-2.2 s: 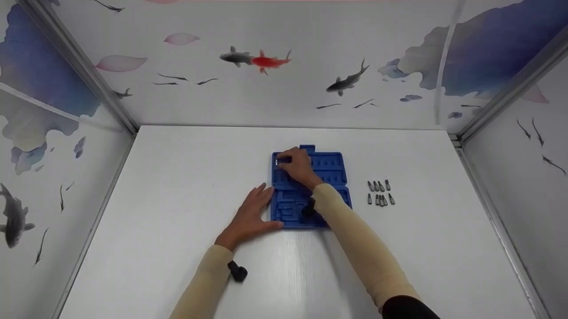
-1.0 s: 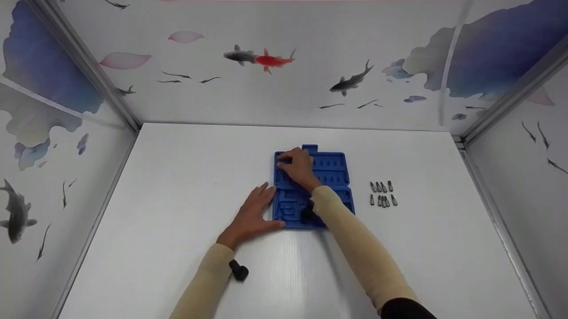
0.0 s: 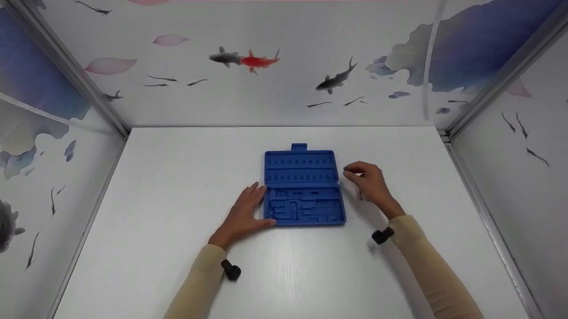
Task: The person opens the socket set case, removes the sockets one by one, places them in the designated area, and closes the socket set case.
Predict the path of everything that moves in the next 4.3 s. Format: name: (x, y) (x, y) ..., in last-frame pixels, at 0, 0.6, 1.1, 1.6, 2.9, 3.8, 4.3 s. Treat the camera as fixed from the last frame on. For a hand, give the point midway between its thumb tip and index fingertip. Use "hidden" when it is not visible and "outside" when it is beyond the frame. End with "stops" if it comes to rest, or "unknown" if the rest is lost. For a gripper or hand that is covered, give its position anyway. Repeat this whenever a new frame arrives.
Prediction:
small metal bit socket: (345, 171) (391, 188) (384, 203) (383, 202) hidden hidden hidden
right hand: (347, 172) (393, 190) (396, 199) (391, 201) (346, 169) (338, 156) (339, 153)

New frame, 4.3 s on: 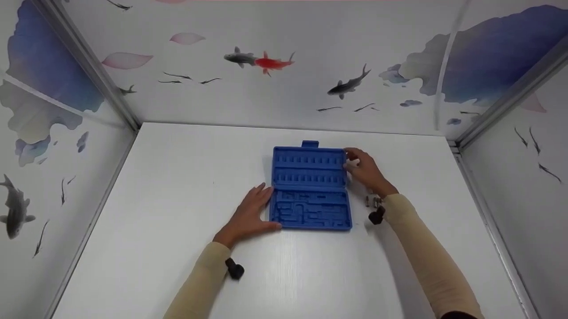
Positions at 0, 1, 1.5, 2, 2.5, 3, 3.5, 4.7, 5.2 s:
blue plastic socket set case: (310, 191) (311, 194) (311, 199) (311, 205) stops
right hand: (347, 158) (358, 166) (362, 177) (359, 190) (357, 201) (355, 208) (353, 214) (329, 223) (317, 222)

